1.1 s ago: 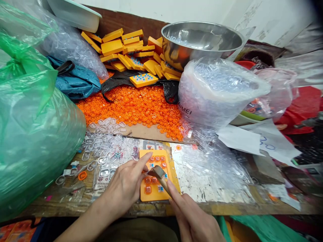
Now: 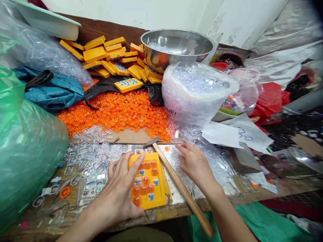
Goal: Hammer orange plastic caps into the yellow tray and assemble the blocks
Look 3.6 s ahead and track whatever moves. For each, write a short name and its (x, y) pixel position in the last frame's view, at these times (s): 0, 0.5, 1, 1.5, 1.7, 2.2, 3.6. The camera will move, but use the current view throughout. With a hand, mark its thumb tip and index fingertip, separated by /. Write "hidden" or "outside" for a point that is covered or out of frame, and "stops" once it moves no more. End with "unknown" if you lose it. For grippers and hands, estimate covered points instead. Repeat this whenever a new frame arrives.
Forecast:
yellow tray with orange caps: (147, 180) (147, 181) (148, 191) (145, 202) (144, 202) (147, 202) (148, 198)
left hand: (138, 203)/(142, 156) (139, 210)/(139, 159) (141, 167)/(144, 159) (141, 174)/(148, 166) (139, 175)/(142, 164) (142, 176)/(137, 161) (141, 179)/(148, 175)
right hand: (181, 153)/(175, 150) (170, 172)/(164, 167) (169, 177)/(169, 163) (150, 190)/(138, 181) (152, 190)/(146, 186) (156, 191)/(155, 182) (184, 148)/(174, 147)

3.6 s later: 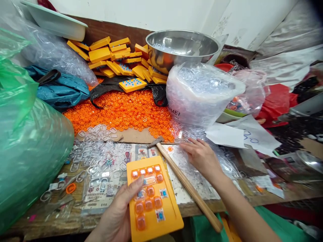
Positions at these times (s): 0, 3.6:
yellow tray with orange caps: (152, 197) (139, 210)
right hand: (188, 148)/(178, 147) (158, 225)/(168, 191)

